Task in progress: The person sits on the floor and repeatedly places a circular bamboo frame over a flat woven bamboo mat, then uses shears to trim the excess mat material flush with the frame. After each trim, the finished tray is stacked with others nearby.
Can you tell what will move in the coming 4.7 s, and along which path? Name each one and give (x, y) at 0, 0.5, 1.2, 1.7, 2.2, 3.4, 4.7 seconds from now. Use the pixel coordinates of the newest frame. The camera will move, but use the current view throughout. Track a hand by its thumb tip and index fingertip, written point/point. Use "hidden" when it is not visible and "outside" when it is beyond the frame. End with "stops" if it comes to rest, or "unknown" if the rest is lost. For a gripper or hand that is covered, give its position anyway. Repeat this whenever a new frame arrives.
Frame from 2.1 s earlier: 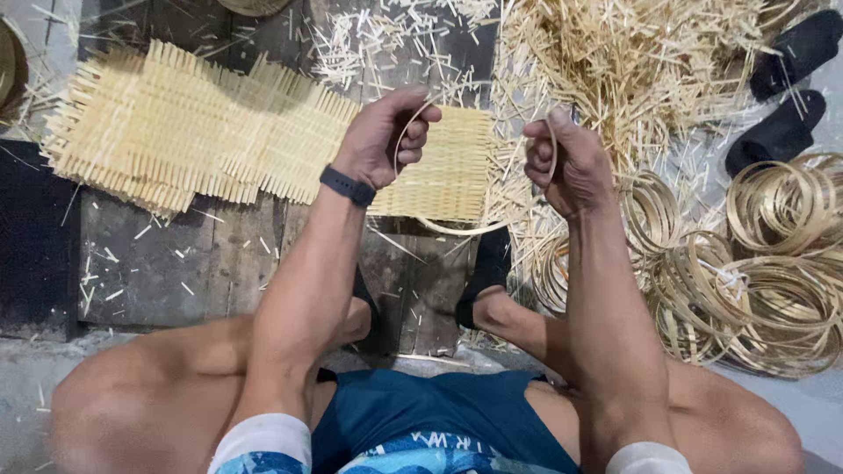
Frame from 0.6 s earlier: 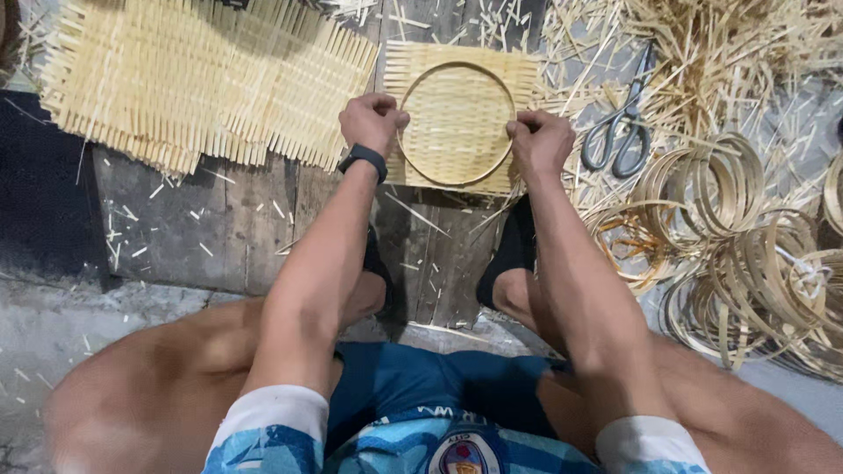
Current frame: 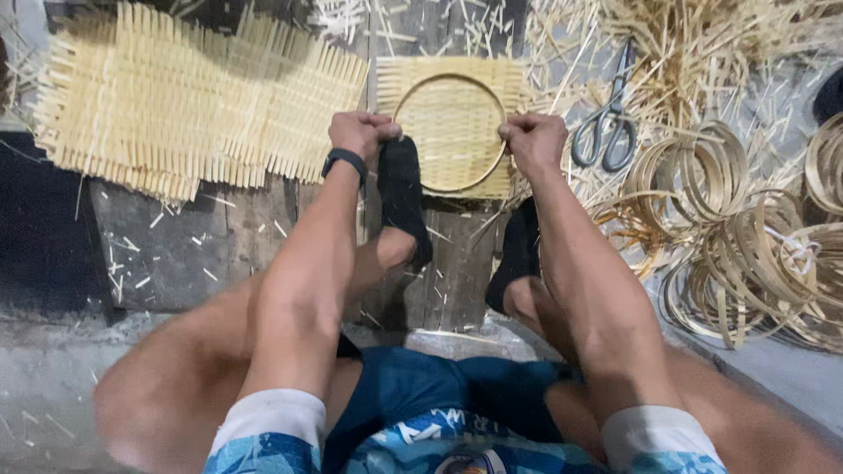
thin bamboo hoop: (449, 133) (445, 139) (443, 129) (437, 139) (465, 126) (452, 140) (455, 159)
woven bamboo mat: (449, 128) (449, 128) (443, 106) (447, 126) (492, 121) (462, 127) (465, 150)
round wooden mold: hidden hidden hidden hidden hidden (452, 137) (455, 159)
large metal shears: (611, 116) (611, 116) (611, 116) (611, 116) (611, 116) (534, 188) (526, 145)
left hand: (394, 126)/(386, 120) (407, 107)/(399, 91) (438, 70)/(441, 65) (438, 75)/(423, 89) (481, 106)/(464, 79) (482, 159)/(434, 99) (469, 192)/(465, 122)
right hand: (504, 126)/(507, 122) (480, 145)/(493, 119) (424, 162)/(427, 109) (455, 69)/(461, 83) (634, 91)/(627, 101) (525, 198)/(545, 195) (545, 148)/(560, 143)

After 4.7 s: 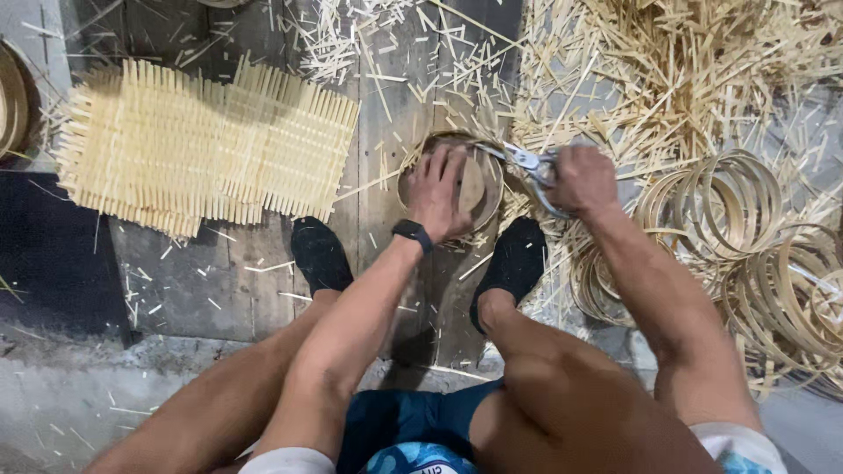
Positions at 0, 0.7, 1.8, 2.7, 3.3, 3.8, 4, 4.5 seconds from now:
large metal shears: (532, 165) (517, 156) (507, 147) (600, 125) (609, 123) stops
left hand: (467, 217)/(461, 149) (470, 218)/(456, 152) (462, 219)/(464, 156) (457, 202)/(460, 151) (471, 142)/(456, 133) (417, 174)/(411, 172) (413, 170)/(404, 169) (432, 211)/(434, 204)
right hand: (551, 170)/(569, 164) (535, 179)/(563, 164) (535, 171)/(556, 152) (581, 163)/(621, 142) (499, 180)/(505, 184) (501, 195)/(503, 196) (501, 193)/(504, 197) (486, 211)/(485, 213)

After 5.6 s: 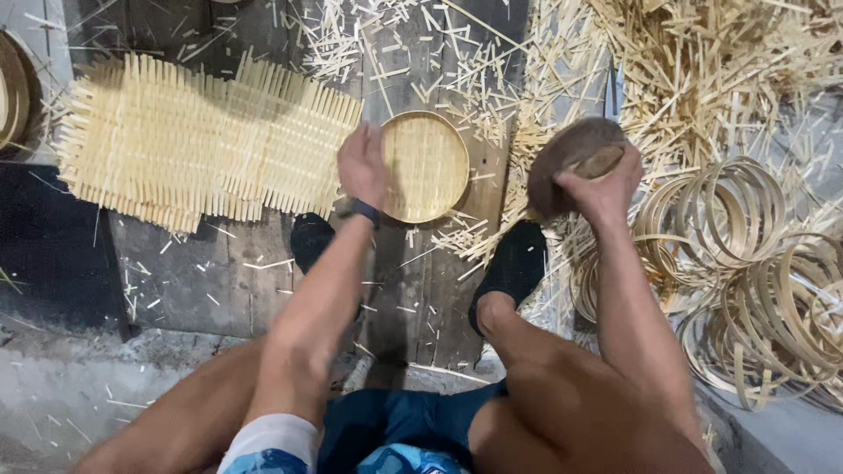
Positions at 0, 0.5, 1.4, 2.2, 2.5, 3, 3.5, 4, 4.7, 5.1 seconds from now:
thin bamboo hoop: (418, 166) (440, 92) outside hidden hidden hidden hidden hidden hidden hidden
woven bamboo mat: (418, 166) (440, 92) outside hidden hidden hidden hidden hidden hidden hidden
round wooden mold: (577, 166) (574, 185) (568, 180) (464, 180) (463, 209) hidden hidden hidden hidden hidden
woven bamboo mat: (290, 140) (290, 140) (290, 140) (306, 119) (426, 123) (454, 174) (451, 166) (449, 167) (472, 186) (472, 186)
thin bamboo hoop: hidden hidden hidden hidden hidden hidden hidden (760, 212) (571, 240) (526, 314)
left hand: (391, 139)/(374, 138) (405, 148)/(422, 127) outside (303, 170)/(288, 190) (357, 178)/(359, 172) (396, 183)/(386, 170) (397, 181)/(379, 168) (402, 183)/(380, 165) (543, 169)/(557, 176) (474, 144)/(472, 218)
right hand: (557, 181)/(619, 143) (547, 191)/(600, 146) (553, 171)/(611, 137) (517, 188)/(510, 185) (539, 163)/(511, 168) (494, 194)/(497, 185) (563, 182)/(570, 175) (736, 238)/(752, 233) (639, 207)/(657, 161) (494, 225)/(496, 223)

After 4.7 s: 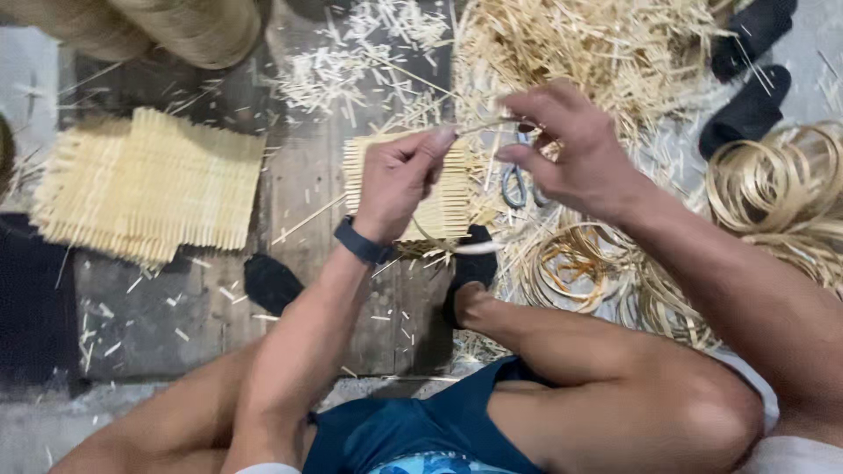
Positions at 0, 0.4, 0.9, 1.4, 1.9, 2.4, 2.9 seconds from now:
thin bamboo hoop: (477, 184) (459, 255) (428, 190) (417, 191) (398, 171) (399, 189) (398, 194)
left hand: (447, 133)/(459, 144) (398, 127)/(406, 190) (349, 144)/(373, 146) (343, 140)/(335, 167) (325, 152)/(337, 161) (352, 200)/(346, 193) (355, 203)/(345, 193)
right hand: (512, 148)/(514, 116) (422, 186)/(422, 181) (476, 132)/(471, 125) (475, 136)/(491, 166) (458, 172)/(459, 164) (446, 177)/(447, 170) (444, 181)/(446, 174)

